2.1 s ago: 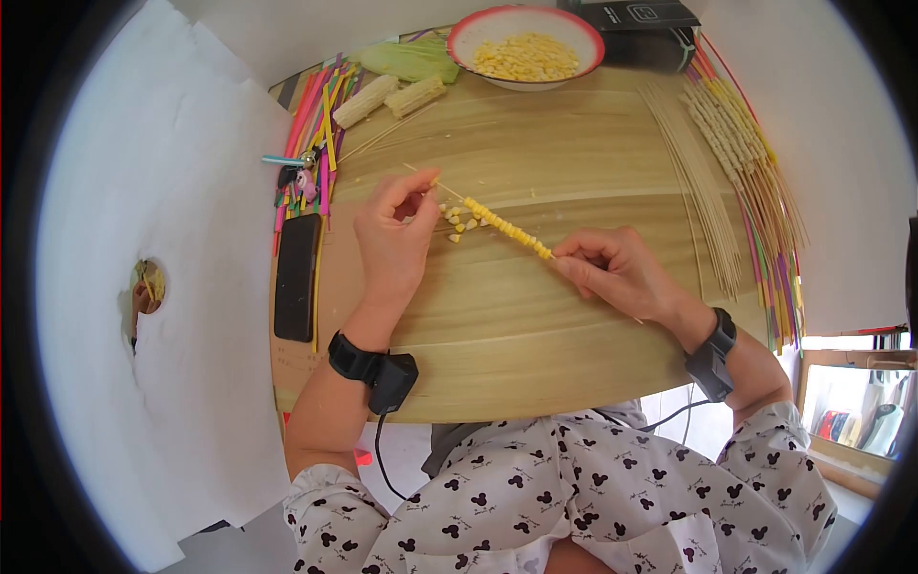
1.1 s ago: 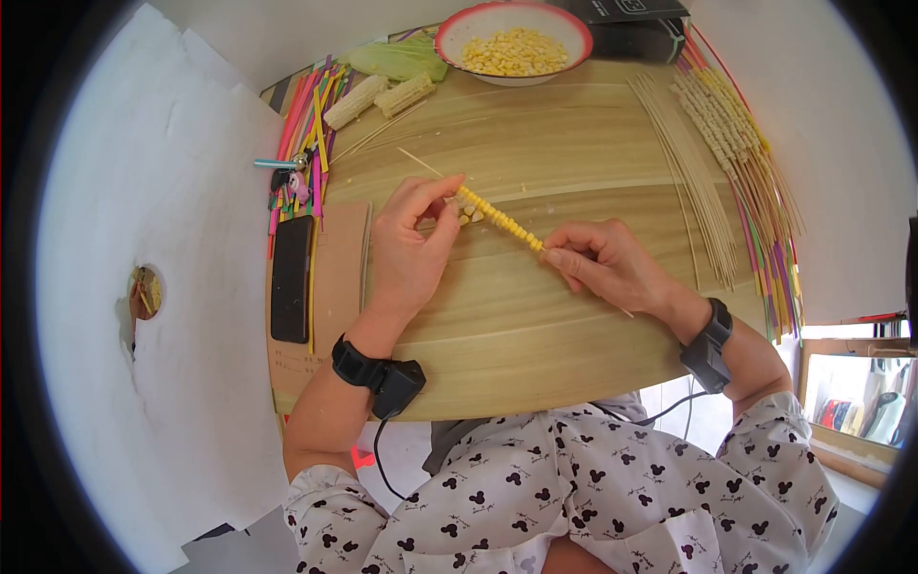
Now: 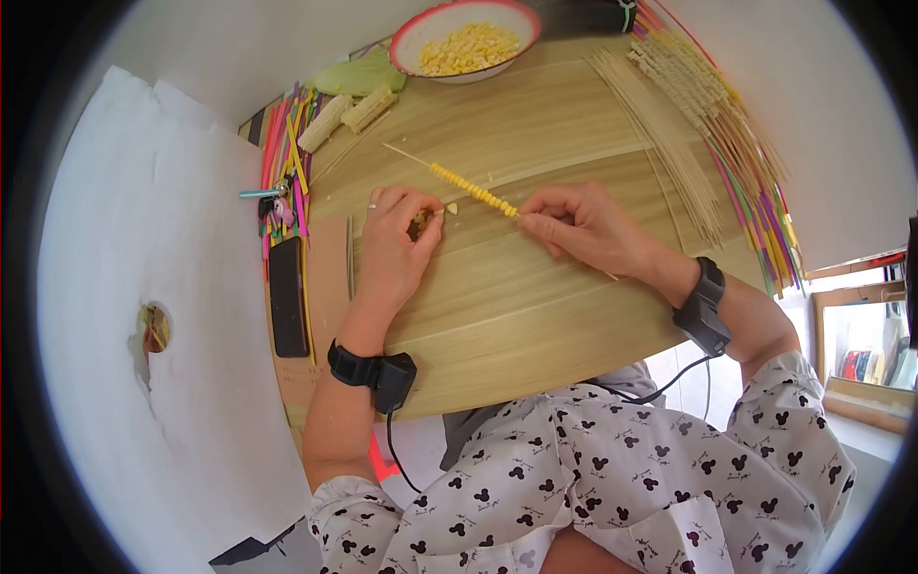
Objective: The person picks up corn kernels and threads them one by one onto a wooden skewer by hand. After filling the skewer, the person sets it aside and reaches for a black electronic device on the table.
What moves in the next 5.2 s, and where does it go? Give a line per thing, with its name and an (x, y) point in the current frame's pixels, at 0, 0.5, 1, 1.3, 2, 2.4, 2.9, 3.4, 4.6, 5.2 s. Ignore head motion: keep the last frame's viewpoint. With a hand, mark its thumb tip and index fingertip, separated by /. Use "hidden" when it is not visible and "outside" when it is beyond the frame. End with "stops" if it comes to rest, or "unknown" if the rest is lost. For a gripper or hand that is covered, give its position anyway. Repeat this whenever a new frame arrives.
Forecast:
wooden skewer with corn kernels: (495, 202) (495, 199) (487, 196) (471, 218) stops
yellow corn kernel: hidden (401, 184) (356, 176) (342, 177) (342, 177) (341, 178) (340, 177) (340, 176) (341, 177) (354, 176)
left hand: (436, 218)/(434, 208) (402, 194)/(401, 184) (354, 184)/(351, 175) (343, 182)/(338, 177) (342, 182)/(338, 177) (342, 183)/(336, 177) (341, 184)/(336, 179) (339, 184)/(334, 178) (343, 185)/(335, 179) (357, 187)/(349, 179)
right hand: (528, 223)/(531, 234) (529, 219)/(534, 234) (525, 219)/(528, 232) (515, 239)/(516, 248) (508, 242)/(507, 251) (508, 242)/(509, 249) (508, 242)/(505, 244) (508, 241)/(506, 245) (505, 250)/(509, 253) (507, 241)/(507, 247)

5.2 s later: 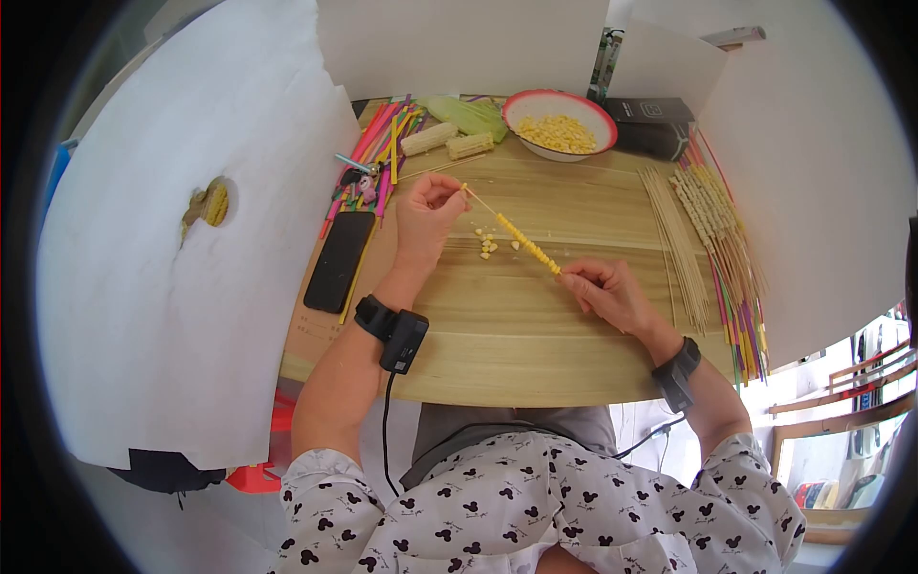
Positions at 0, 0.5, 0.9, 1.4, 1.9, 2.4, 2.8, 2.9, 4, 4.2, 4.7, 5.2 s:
wooden skewer with corn kernels: (542, 257) (546, 253) (535, 253) (534, 245) (537, 246) (555, 229) (556, 230) (557, 229) (540, 246) stops
yellow corn kernel: (465, 187) (462, 179) (450, 179) (481, 195) (490, 201) hidden hidden hidden hidden hidden hidden hidden
left hand: (463, 196)/(459, 188) (455, 184)/(461, 178) (436, 177)/(448, 174) (468, 191)/(476, 190) (481, 198)/(489, 198) (518, 250)/(526, 237) (511, 254)/(512, 249) (510, 254)/(511, 249) (436, 179)/(439, 169) stops
right hand: (567, 279)/(562, 285) (571, 274)/(564, 278) (569, 284)/(562, 287) (571, 278)/(564, 283) (570, 278)/(567, 285) (583, 262)/(587, 277) (584, 263)/(585, 276) (585, 262)/(586, 275) (575, 275)/(579, 288) (573, 275)/(578, 288) (572, 276)/(576, 289) (571, 274)/(567, 277)

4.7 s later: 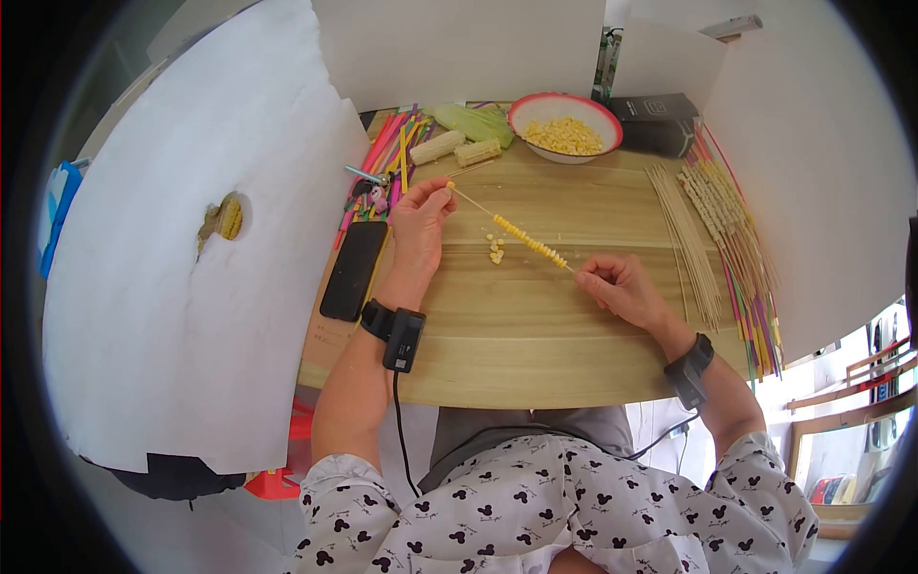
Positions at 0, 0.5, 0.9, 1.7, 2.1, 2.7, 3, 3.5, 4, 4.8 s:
wooden skewer with corn kernels: (544, 250) (544, 249) (542, 252) (544, 253) (547, 253) (545, 256) (548, 260) (555, 254) (557, 251) (570, 231)
yellow corn kernel: (450, 185) (449, 185) (448, 185) (452, 189) (458, 189) (456, 192) (457, 194) (462, 197) (462, 198) (487, 209)
left hand: (445, 190)/(445, 180) (446, 189)/(445, 181) (447, 189)/(445, 182) (451, 196)/(448, 185) (456, 194)/(456, 184) (455, 196)/(453, 188) (455, 199)/(452, 190) (459, 200)/(458, 194) (460, 200)/(459, 194) (485, 214)/(484, 210)
right hand: (579, 277)/(584, 290) (578, 275)/(575, 278) (576, 280)/(573, 282) (578, 281)/(576, 286) (581, 280)/(581, 287) (583, 281)/(583, 289) (586, 281)/(586, 289) (595, 273)/(592, 287) (601, 276)/(598, 283) (607, 263)/(603, 277)

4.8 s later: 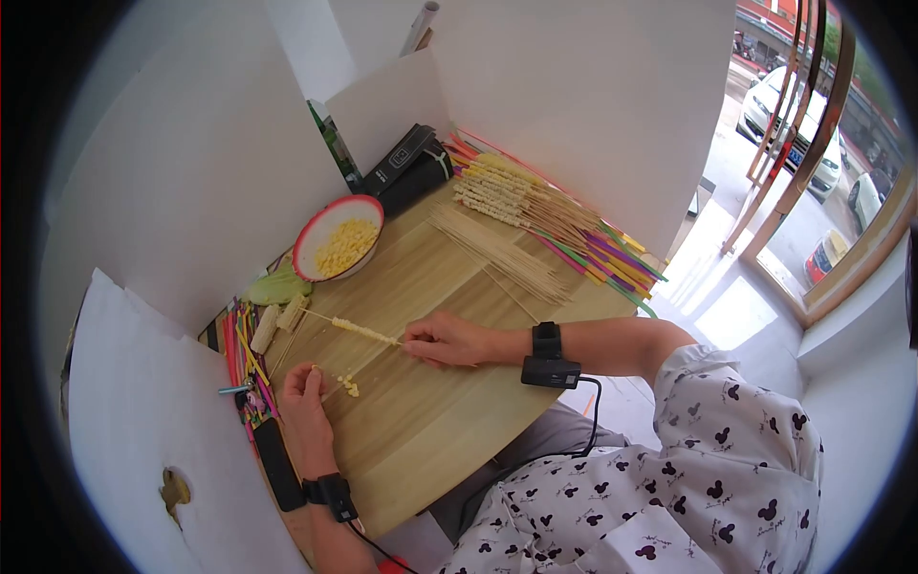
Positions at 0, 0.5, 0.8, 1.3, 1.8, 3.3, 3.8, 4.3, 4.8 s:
wooden skewer with corn kernels: (377, 337) (381, 340) (387, 333) (387, 333) (389, 326) (410, 349) stops
right hand: (410, 348)/(421, 355) (413, 355)/(420, 355) (416, 347)/(424, 346) (414, 346)/(418, 347) (413, 334)/(421, 342) (431, 353)/(443, 352) (415, 187)/(415, 184) (415, 169)/(426, 158) (401, 192)/(398, 162)

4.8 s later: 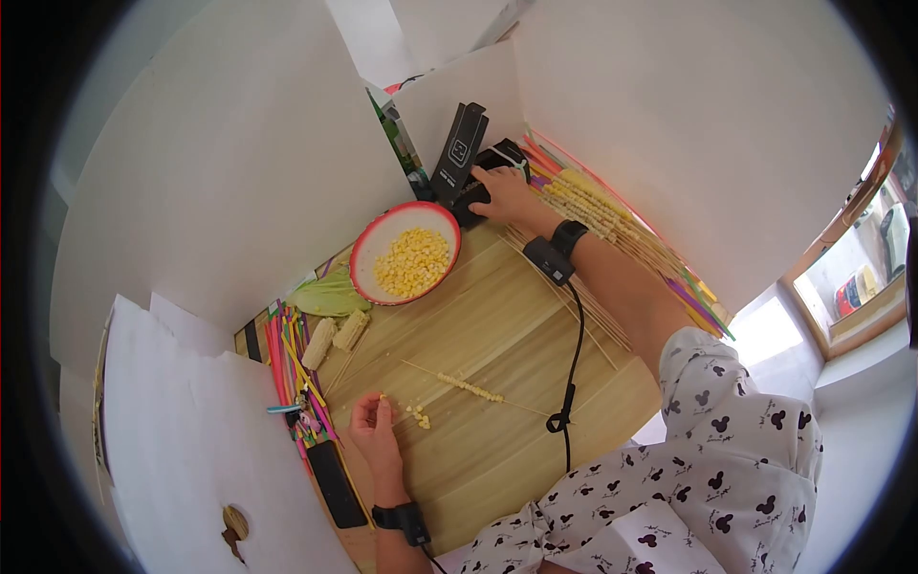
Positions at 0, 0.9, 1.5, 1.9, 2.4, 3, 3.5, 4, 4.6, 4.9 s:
wooden skewer with corn kernels: (482, 393) (482, 393) (482, 393) (482, 393) (477, 396) (494, 390) (479, 383) (438, 420) stops
flat black cardboard box lid: (458, 152) (428, 186) (477, 170) (483, 166) stops
yellow corn kernel: (383, 396) (385, 396) (387, 395) (388, 394) (387, 395) (390, 396) (393, 398) (361, 395) (352, 399) (352, 400)
left hand: (386, 402)/(383, 399) (388, 401)/(384, 398) (389, 400)/(387, 398) (390, 402)/(389, 400) (389, 400)/(388, 395) (391, 402)/(389, 397) (394, 404)/(393, 401) (361, 401)/(358, 392) (353, 405)/(349, 397) (354, 404)/(348, 398)
right hand: (474, 202)/(472, 165) (495, 214)/(454, 197) (488, 216)/(469, 205) (501, 218)/(482, 192) (469, 379)/(478, 363) (523, 404)/(524, 386) (506, 388)/(508, 382) (474, 425)/(475, 422) stops

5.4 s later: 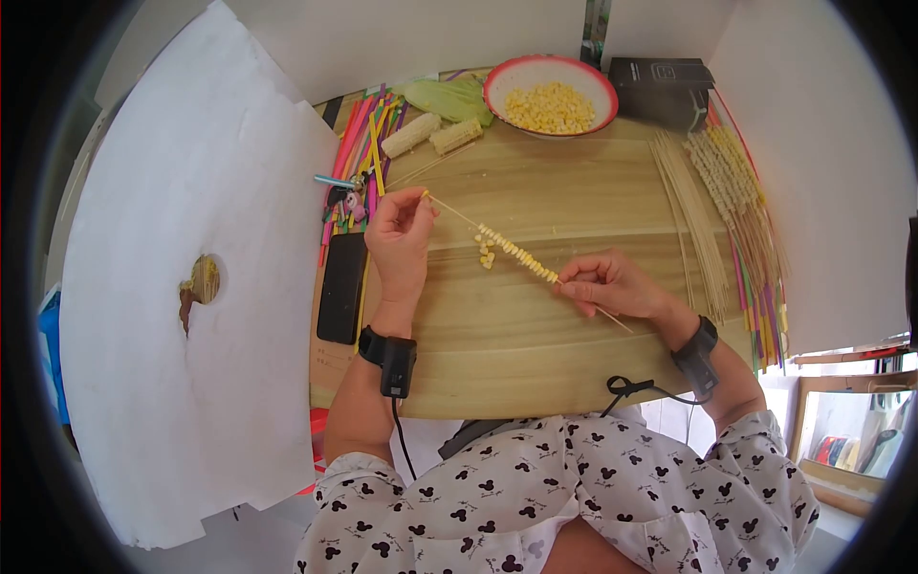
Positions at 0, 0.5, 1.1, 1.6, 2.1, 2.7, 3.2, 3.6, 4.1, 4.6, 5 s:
wooden skewer with corn kernels: (529, 263) (535, 262) (539, 258) (539, 259) (541, 259) (543, 258) (544, 254) (548, 251) (548, 252) (550, 251) (568, 228)
yellow corn kernel: (425, 194) (433, 196) (429, 191) (431, 192) (430, 192) (437, 195) (460, 204) (483, 214) (494, 215) (495, 216) hidden
left hand: (426, 202)/(423, 193) (433, 202)/(431, 192) (431, 199)/(426, 188) (431, 201)/(423, 192) (432, 201)/(425, 193) (434, 203)/(430, 193) (455, 214)/(454, 202) (475, 222)/(477, 210) (485, 229)/(489, 212) (486, 231)/(491, 212) (473, 223)/(475, 209)

